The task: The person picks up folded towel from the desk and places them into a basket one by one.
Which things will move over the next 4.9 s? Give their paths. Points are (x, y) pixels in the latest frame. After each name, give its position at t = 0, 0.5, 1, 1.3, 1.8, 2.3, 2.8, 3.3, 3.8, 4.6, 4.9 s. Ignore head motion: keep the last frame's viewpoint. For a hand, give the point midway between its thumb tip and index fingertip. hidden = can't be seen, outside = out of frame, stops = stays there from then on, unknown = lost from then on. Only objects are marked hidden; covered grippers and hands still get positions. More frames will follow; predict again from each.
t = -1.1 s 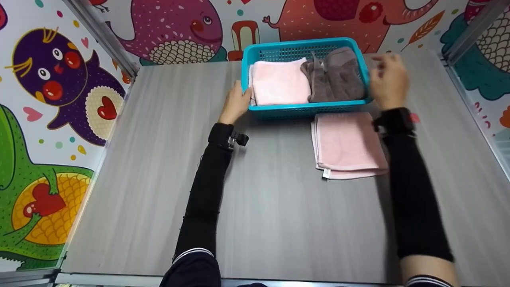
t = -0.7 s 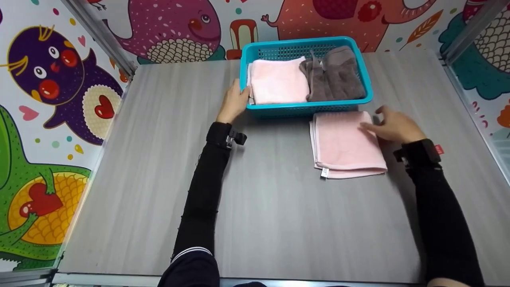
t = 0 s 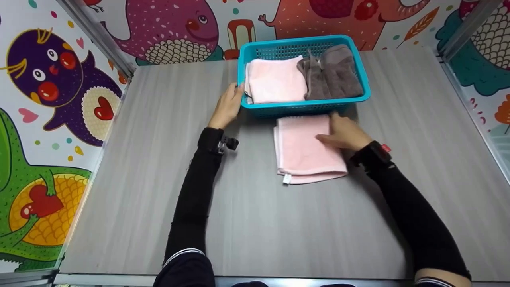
folded pink towel: (309, 148) (290, 151) (292, 153) (293, 154) (291, 143) (284, 91) (292, 76) (334, 71) (331, 74) (328, 76) (326, 76)
left hand: (243, 87) (247, 131) (270, 156) (269, 155) (263, 145) (261, 97) (270, 78) (309, 64) (315, 63) (321, 81) (320, 84)
right hand: (324, 133) (306, 134) (306, 137) (305, 135) (304, 121) (299, 70) (312, 56) (352, 55) (347, 69) (338, 78) (337, 80)

